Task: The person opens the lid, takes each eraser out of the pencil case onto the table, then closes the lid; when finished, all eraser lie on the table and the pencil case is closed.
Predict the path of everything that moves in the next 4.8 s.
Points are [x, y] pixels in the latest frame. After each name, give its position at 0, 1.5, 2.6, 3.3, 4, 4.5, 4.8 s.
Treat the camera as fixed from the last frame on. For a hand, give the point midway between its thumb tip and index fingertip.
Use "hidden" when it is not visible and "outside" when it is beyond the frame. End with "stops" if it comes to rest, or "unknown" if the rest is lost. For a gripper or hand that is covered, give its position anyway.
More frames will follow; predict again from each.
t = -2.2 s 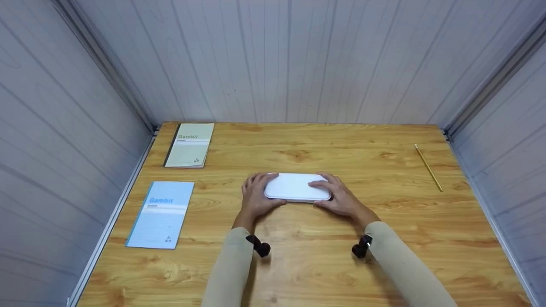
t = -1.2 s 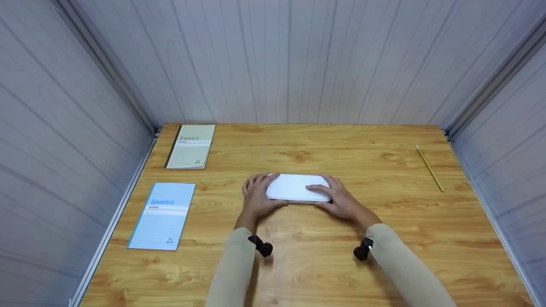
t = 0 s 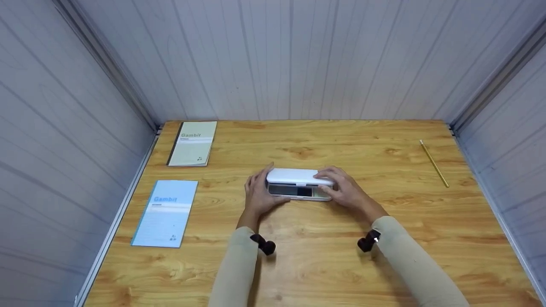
right hand: [314, 181] [318, 154] [330, 155] [335, 169] [322, 179] [318, 180] [317, 181]

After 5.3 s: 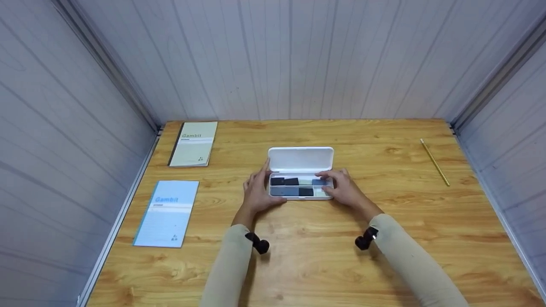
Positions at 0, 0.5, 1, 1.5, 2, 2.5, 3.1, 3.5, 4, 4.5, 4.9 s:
blue eraser: [319, 182] [319, 183] [320, 183] [325, 182] [326, 179] [326, 175] [339, 171] [351, 169] [369, 167] stops
right hand: [317, 180] [314, 181] [313, 184] [317, 181] [319, 178] [322, 174] [333, 170] [346, 167] [363, 164] [367, 167] [367, 168]

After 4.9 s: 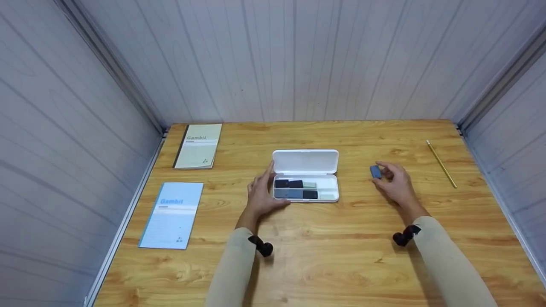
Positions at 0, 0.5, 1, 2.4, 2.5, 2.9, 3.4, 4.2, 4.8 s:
right hand: [372, 169] [370, 170] [355, 175] [310, 178] [309, 178] [305, 182] [303, 183] stops

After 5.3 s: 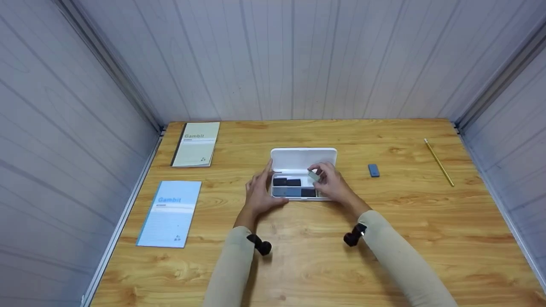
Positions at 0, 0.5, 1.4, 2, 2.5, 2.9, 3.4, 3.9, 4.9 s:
pale green eraser: [314, 177] [314, 173] [340, 173] [366, 165] [381, 162] [383, 165] [385, 168] [382, 169] hidden
right hand: [310, 176] [309, 173] [335, 171] [362, 163] [377, 161] [379, 164] [380, 166] [379, 166] [355, 171]

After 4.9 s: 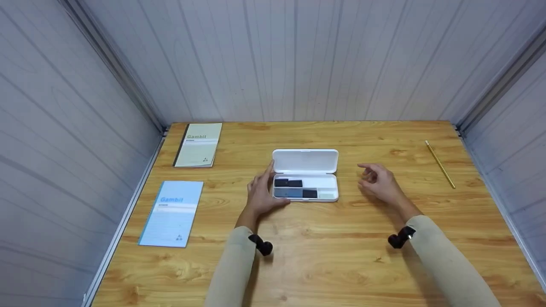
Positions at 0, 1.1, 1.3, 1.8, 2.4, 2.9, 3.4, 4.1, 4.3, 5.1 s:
right hand: [356, 172] [313, 174] [308, 174] [299, 175] [293, 179] [292, 182] [290, 182] [292, 182] [294, 180] [299, 176]

